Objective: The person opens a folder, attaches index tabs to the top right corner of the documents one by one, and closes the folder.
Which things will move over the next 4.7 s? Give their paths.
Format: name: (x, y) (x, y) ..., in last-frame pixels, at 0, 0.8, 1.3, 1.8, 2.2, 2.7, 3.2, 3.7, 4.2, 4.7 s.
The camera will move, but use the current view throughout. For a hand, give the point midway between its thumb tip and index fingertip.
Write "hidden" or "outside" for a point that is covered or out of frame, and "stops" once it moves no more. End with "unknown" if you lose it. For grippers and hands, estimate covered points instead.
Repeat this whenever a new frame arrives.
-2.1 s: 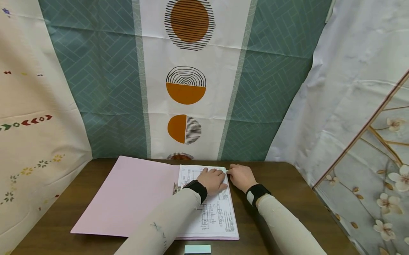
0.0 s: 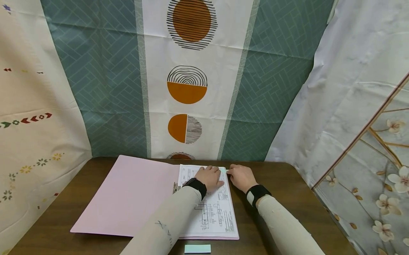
white technical drawing sheet: (210, 205) (210, 205) (210, 205) (210, 205) (210, 205) (210, 205) (206, 208) (209, 206) (214, 202) (208, 189)
light blue index tab: (224, 170) (226, 171) (226, 171) (226, 171) (226, 171) (226, 171) (226, 171) (228, 171) (221, 167) (206, 145)
left hand: (220, 178) (210, 185) (211, 209) (213, 218) (213, 223) (212, 224) (212, 218) (211, 208) (205, 205) (192, 198)
right hand: (227, 175) (227, 176) (225, 191) (225, 208) (226, 218) (228, 222) (230, 223) (228, 227) (226, 224) (225, 224)

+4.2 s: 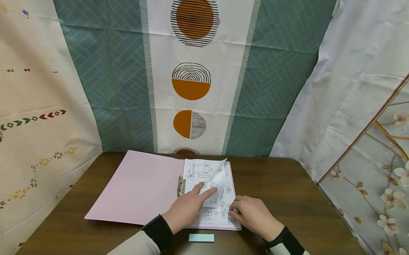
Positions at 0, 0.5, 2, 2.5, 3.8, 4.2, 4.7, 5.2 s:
white technical drawing sheet: (208, 184) (202, 174) (170, 181) (167, 184) (158, 188) stops
light blue index tab: (224, 161) (210, 140) (152, 158) (155, 157) (146, 157) stops
left hand: (208, 197) (196, 191) (170, 198) (166, 199) (189, 201) stops

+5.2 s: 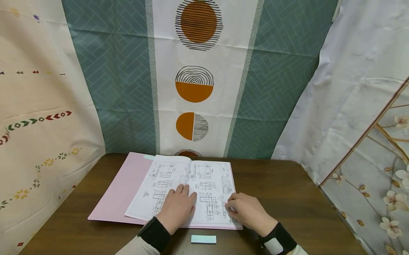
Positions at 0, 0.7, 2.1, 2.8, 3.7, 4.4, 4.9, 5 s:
pad of light blue index tabs: (204, 239) (204, 239) (206, 240) (207, 236) (211, 202) (207, 196) stops
left hand: (193, 201) (201, 216) (197, 243) (197, 241) (201, 204) (198, 197) stops
right hand: (225, 213) (225, 214) (226, 214) (225, 213) (225, 214) (224, 209) (211, 196) (210, 197)

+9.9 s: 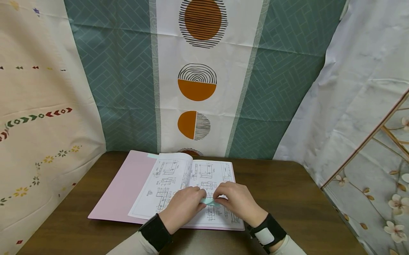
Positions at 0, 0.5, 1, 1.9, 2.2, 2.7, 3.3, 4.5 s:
pad of light blue index tabs: (209, 202) (210, 202) (212, 205) (212, 207) (210, 205) (210, 218) (213, 237) (213, 243)
light blue index tab: hidden hidden (212, 200) (212, 197) (215, 192) (218, 188) stops
left hand: (203, 204) (204, 204) (205, 207) (205, 207) (203, 207) (204, 220) (205, 240) (205, 244)
right hand: (213, 201) (213, 200) (214, 198) (215, 195) (219, 191) stops

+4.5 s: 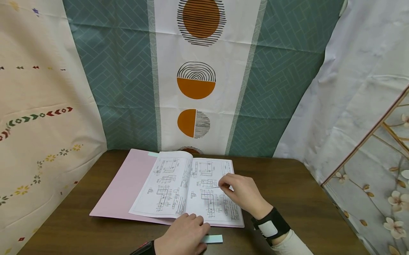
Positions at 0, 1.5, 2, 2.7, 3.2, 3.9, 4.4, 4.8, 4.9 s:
light blue index tab: (216, 187) (223, 176) (228, 166) stops
left hand: (204, 241) (197, 202) stops
right hand: (218, 187) (226, 177) (231, 165) (231, 160) (231, 160) (231, 163) stops

